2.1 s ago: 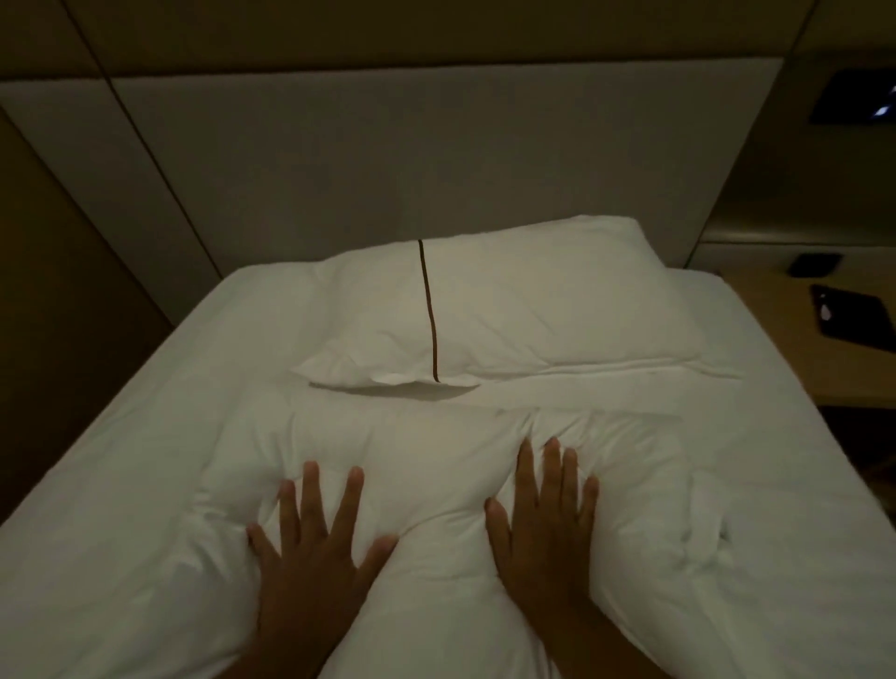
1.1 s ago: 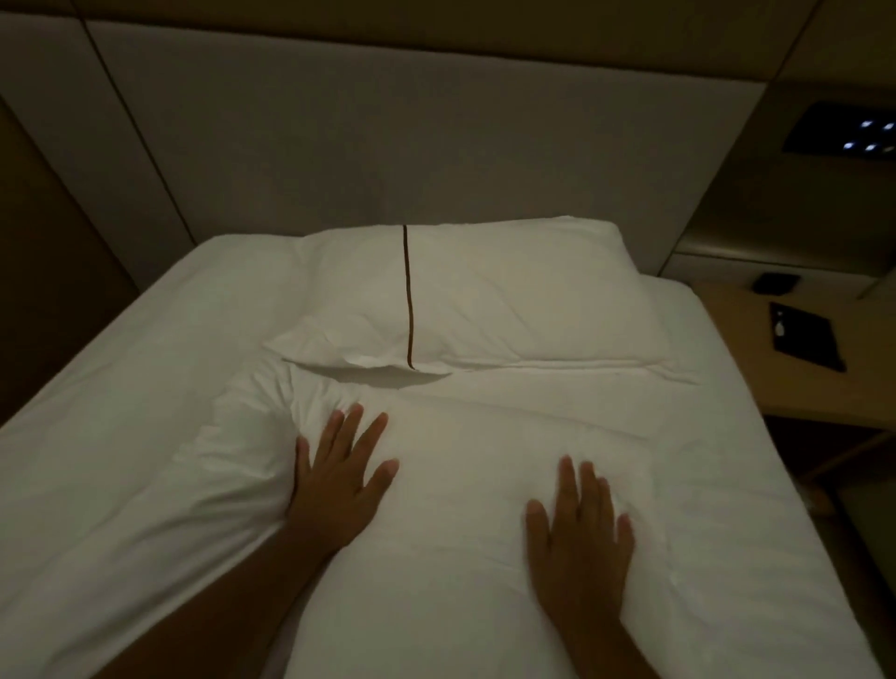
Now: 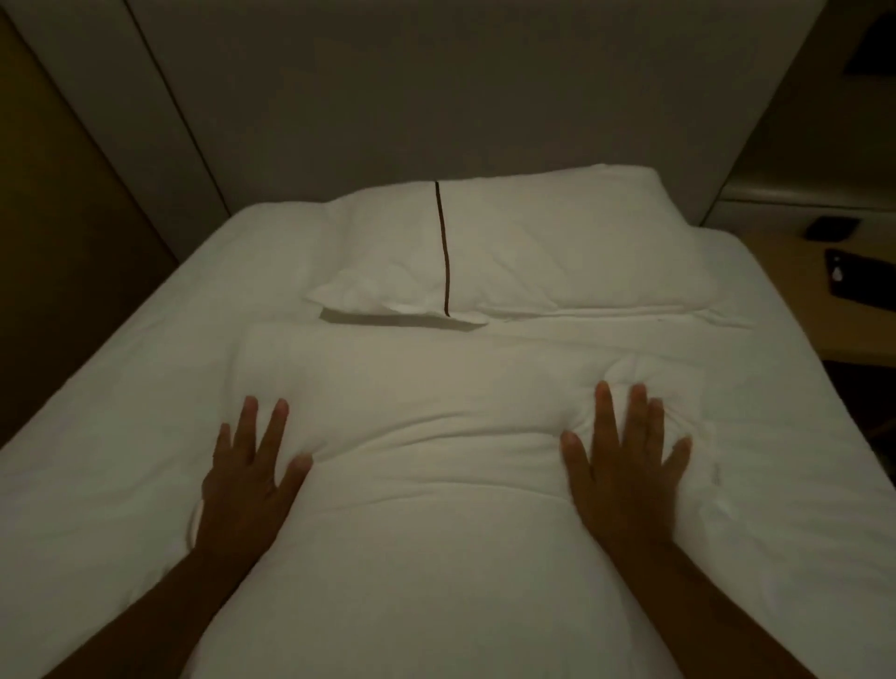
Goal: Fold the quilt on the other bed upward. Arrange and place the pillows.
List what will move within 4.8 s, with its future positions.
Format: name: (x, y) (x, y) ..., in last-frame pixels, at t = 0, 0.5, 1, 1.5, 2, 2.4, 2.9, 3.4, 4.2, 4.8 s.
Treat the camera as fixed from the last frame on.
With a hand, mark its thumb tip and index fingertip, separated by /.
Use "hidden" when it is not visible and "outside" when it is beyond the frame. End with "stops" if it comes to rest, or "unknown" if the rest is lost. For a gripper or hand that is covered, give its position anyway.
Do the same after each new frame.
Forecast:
left hand: (305, 453)/(277, 401) outside unknown
right hand: (571, 439)/(605, 395) outside unknown

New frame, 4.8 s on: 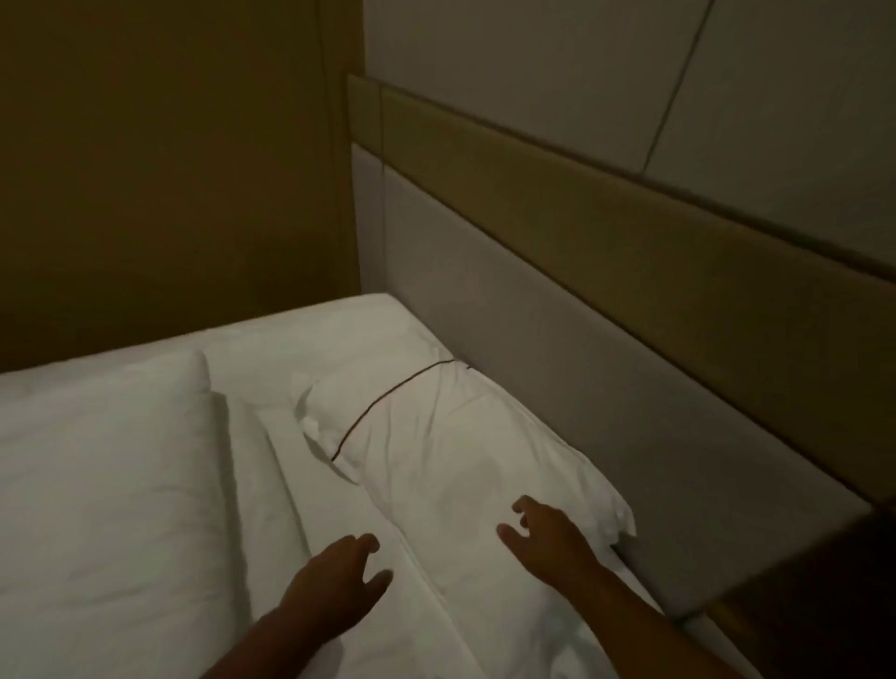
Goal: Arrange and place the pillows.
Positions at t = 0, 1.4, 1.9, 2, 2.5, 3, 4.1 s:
white pillow with brown stripe: (462, 497) (510, 552) outside outside outside outside outside
left hand: (395, 565)/(380, 541) (454, 530)/(435, 539) outside outside outside outside unknown
right hand: (497, 526)/(513, 510) (561, 458)/(565, 471) outside outside outside outside outside

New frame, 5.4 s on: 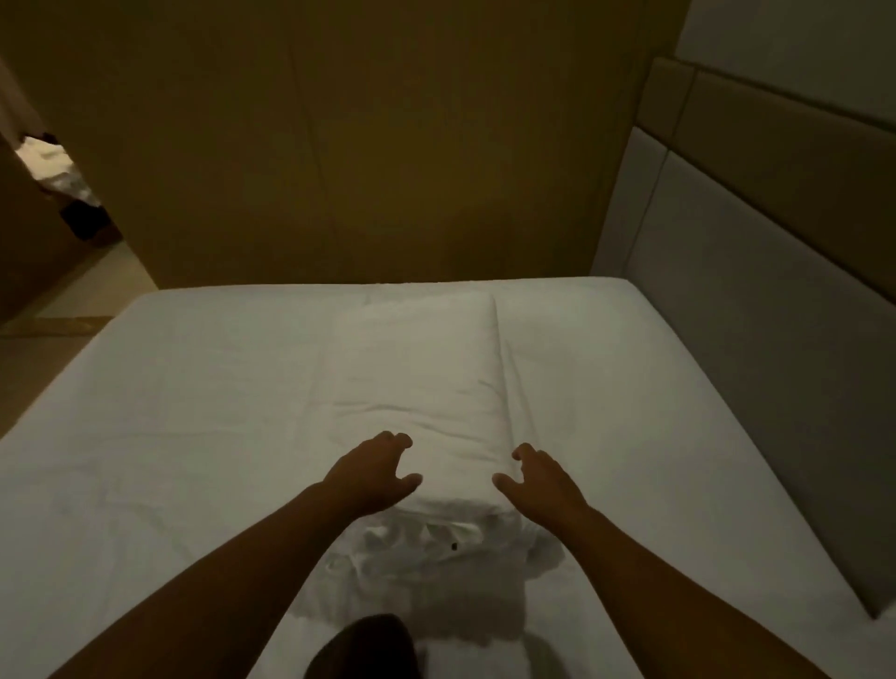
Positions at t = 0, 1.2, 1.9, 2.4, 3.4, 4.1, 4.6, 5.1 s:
folded white quilt: (420, 420) (423, 362) (419, 367) (423, 371) (426, 421) (433, 427) (535, 388) (663, 390)
left hand: (420, 474)/(407, 437) (581, 393)/(555, 391) (493, 350)/(498, 335) (406, 359)/(396, 340) (342, 398)/(309, 406) (361, 399)/(344, 404) (458, 364)/(429, 369) (592, 370)/(563, 361)
right hand: (490, 473)/(513, 456) (556, 428)/(570, 437) (500, 373)/(520, 358) (456, 359)/(474, 336) (485, 391)/(517, 394) (493, 393)/(514, 407) (622, 332)/(628, 340) (752, 321)/(767, 328)

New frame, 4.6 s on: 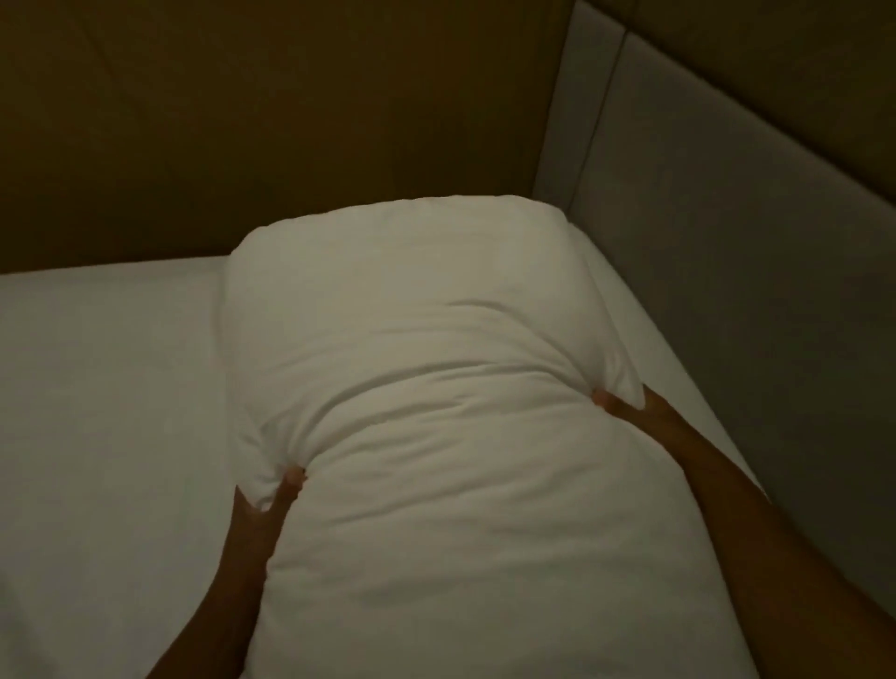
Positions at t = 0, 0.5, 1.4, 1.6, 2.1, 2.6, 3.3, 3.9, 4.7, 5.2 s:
folded white quilt: (462, 434) (637, 406) (602, 415) (611, 400) (593, 416) (593, 416) (593, 416) (593, 416) (593, 416) hidden
left hand: (292, 472)/(273, 444) (544, 416)/(501, 396) (548, 438)/(500, 435) (648, 511)/(542, 472) outside outside outside outside unknown
right hand: (591, 381)/(598, 375) (783, 335)/(791, 334) (754, 387)/(769, 376) (758, 488)/(791, 453) outside/(871, 667) unknown

